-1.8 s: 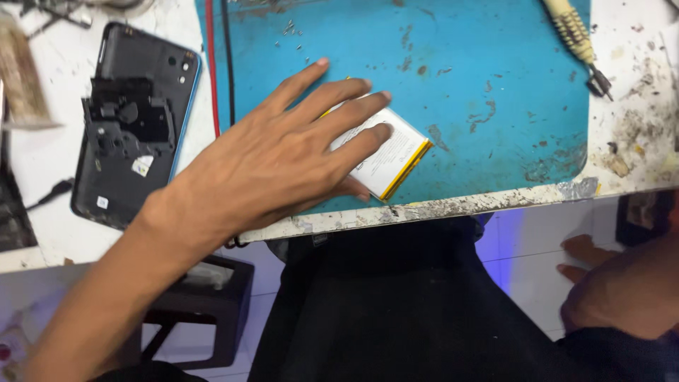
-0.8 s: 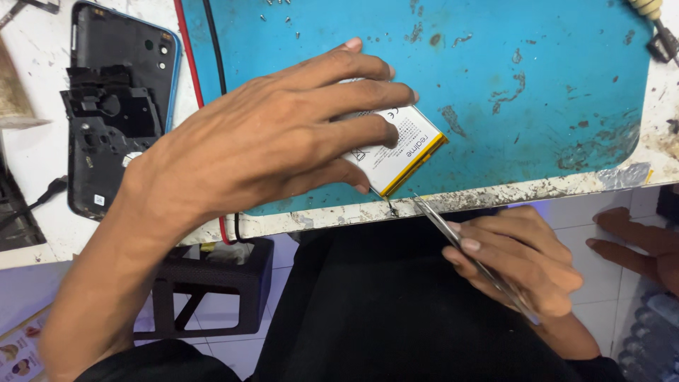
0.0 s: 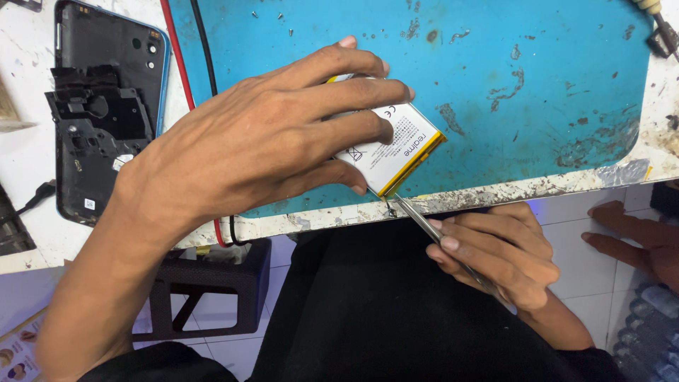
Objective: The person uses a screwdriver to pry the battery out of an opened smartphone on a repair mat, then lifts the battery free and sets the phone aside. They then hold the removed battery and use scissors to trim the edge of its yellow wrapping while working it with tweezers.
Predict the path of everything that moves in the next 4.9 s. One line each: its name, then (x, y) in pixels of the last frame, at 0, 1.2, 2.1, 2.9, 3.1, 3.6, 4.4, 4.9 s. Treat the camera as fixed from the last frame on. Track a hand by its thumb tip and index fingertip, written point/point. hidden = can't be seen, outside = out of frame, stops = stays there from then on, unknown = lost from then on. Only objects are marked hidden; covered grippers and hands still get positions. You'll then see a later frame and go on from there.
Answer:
white phone battery with yellow edges: (380, 136) (380, 138) (384, 140) (386, 136) (385, 133) (380, 132) (386, 129) (393, 129)
metal tweezers: (454, 250) (448, 247) (547, 250) (498, 247) (484, 254) (477, 248) (488, 238) (502, 229)
left hand: (356, 192)/(380, 137) (367, 214)/(395, 138) (408, 201)/(397, 154) (397, 186)/(419, 170) (391, 185)/(422, 171) (388, 184)/(420, 175) (412, 175)/(440, 168) (445, 165)/(468, 159)
right hand: (428, 241)/(449, 235) (424, 240)/(443, 234) (494, 232)/(532, 224) (461, 232)/(487, 232) (451, 240)/(473, 240) (446, 238)/(468, 234) (455, 232)/(485, 226) (463, 211)/(493, 212)

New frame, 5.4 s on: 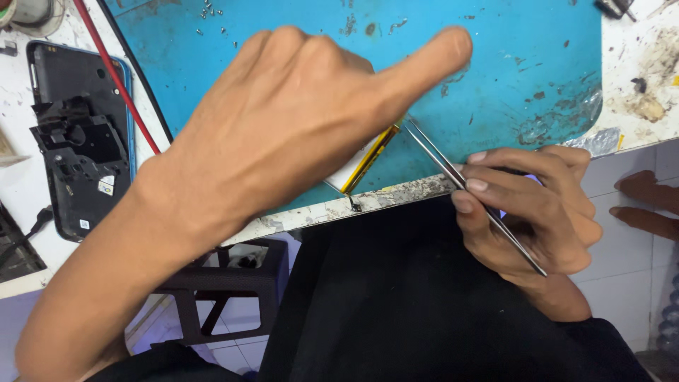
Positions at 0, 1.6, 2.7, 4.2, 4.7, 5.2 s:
white phone battery with yellow edges: (345, 149) (328, 165) (316, 156) (295, 121) (313, 118) (316, 168)
metal tweezers: (475, 197) (633, 17) stops
strip of yellow tape: hidden (393, 123) hidden (537, 174) outside outside
left hand: (364, 88)/(439, 42) (352, 93)/(409, 57) (311, 114)/(404, 64) (349, 218)/(374, 190) (315, 176)/(326, 77) (332, 190)/(321, 130)

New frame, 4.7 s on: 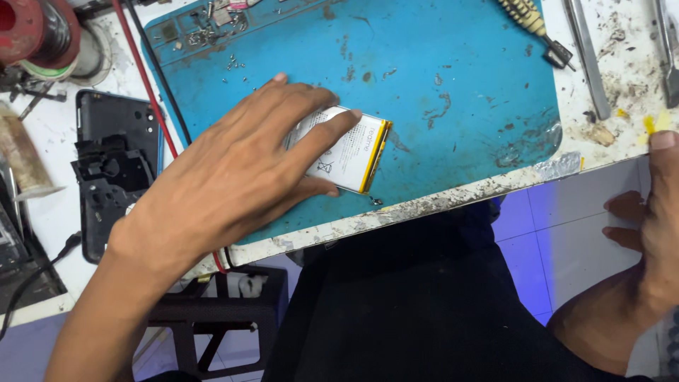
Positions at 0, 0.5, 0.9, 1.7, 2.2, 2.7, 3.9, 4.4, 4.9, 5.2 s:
white phone battery with yellow edges: (334, 146) (340, 188) (309, 218) (314, 235) (312, 233) (314, 234) (323, 269) (330, 272) (321, 265) (320, 253)
left hand: (335, 196)/(346, 113) (353, 206)/(344, 156) (335, 235)/(320, 189) (336, 255)/(318, 204) (341, 252)/(315, 200) (341, 248)/(302, 201) (349, 279)/(321, 223) (360, 290)/(332, 228) (338, 273)/(305, 204) (344, 268)/(308, 206)
right hand: (653, 153)/(635, 164) (510, 204)/(525, 180) (369, 209)/(374, 193) (368, 224)/(372, 210) (369, 221)/(367, 205) (369, 210)/(368, 200) (393, 260)/(383, 244) (372, 253)/(371, 230) (414, 275)/(405, 229) (407, 243)/(408, 209)

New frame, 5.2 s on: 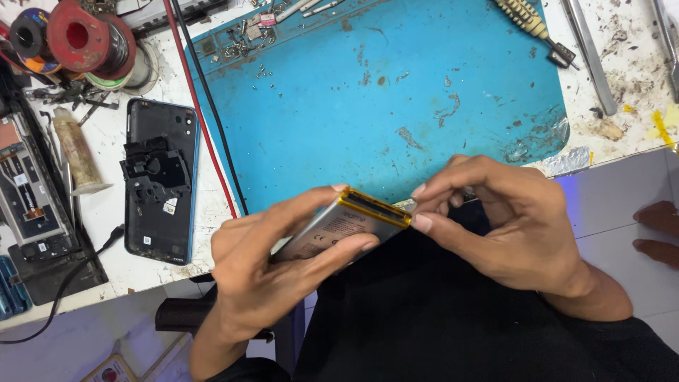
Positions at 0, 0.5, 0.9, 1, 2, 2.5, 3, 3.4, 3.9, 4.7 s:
white phone battery with yellow edges: (342, 231) (345, 220) (354, 212) (358, 210) (351, 207) (350, 209) (363, 228) (378, 242) (384, 250) (371, 240)
metal tweezers: (591, 53) (591, 53) (591, 53) (591, 53) (568, 87) (500, 102) (422, 159) (472, 183) (461, 165) (517, 155)
left hand: (365, 245)/(332, 184) (365, 229)/(336, 168) (363, 217)/(335, 164) (366, 214)/(342, 161) (356, 202)/(345, 158) (360, 206)/(345, 164) (378, 227)/(364, 182) (380, 236)/(381, 191) (387, 243)/(388, 199) (374, 237)/(356, 198)
right hand: (424, 225)/(424, 191) (421, 211)/(423, 199) (607, 53)/(632, 29) (610, 59)/(633, 34) (568, 124)/(566, 95) (494, 147)/(487, 141) (428, 214)/(421, 206) (426, 249)/(449, 235) (437, 242)/(461, 229) (457, 238)/(487, 228)

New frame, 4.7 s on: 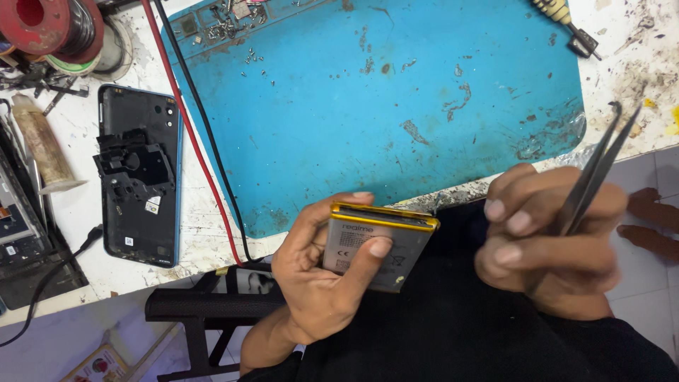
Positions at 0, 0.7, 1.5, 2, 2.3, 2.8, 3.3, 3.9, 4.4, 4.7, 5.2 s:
white phone battery with yellow edges: (379, 246) (392, 244) (387, 176) (388, 168) (378, 141) (371, 116) (369, 104) (368, 112) (375, 126) (377, 127) (380, 138)
metal tweezers: (589, 186) (516, 150) (548, 128) (526, 135) (557, 116) (632, 76) (521, 172) (516, 162) (510, 148) (511, 152) (523, 170)
left hand: (382, 243)/(362, 200) (389, 235)/(378, 189) (416, 181)/(404, 108) (425, 207)/(379, 90) (403, 191)/(365, 79) (412, 163)/(362, 71) (399, 127)/(367, 64) (403, 130)/(376, 73) (425, 148)/(383, 85) (424, 155)/(384, 87) (411, 159)/(395, 101)
right hand: (474, 248)/(505, 237) (496, 217)/(515, 186) (500, 175)/(533, 165) (482, 175)/(518, 174) (497, 152)/(503, 139) (633, 131)/(611, 118) (515, 194)/(522, 163) (484, 192)/(490, 176) (486, 179)/(486, 153) (483, 176)/(484, 155) (485, 194)/(490, 189)

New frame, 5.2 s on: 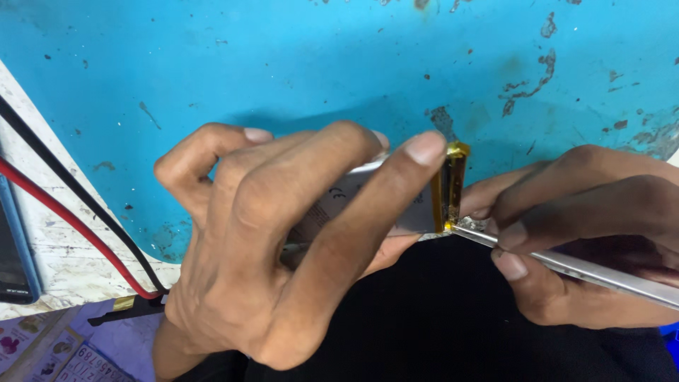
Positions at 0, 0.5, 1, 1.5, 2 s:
white phone battery with yellow edges: (377, 199) (377, 193) (370, 194) (358, 198) (358, 207)
metal tweezers: (573, 267) (565, 274) (554, 294) (477, 295) (553, 306)
left hand: (421, 233)/(413, 147) (415, 226)/(413, 143) (406, 234)/(402, 144) (421, 223)/(346, 132) (423, 234)/(356, 143)
right hand: (496, 256)/(504, 250) (484, 254)/(499, 226) (460, 254)/(476, 234) (412, 246)/(456, 262) (459, 276)/(460, 261)

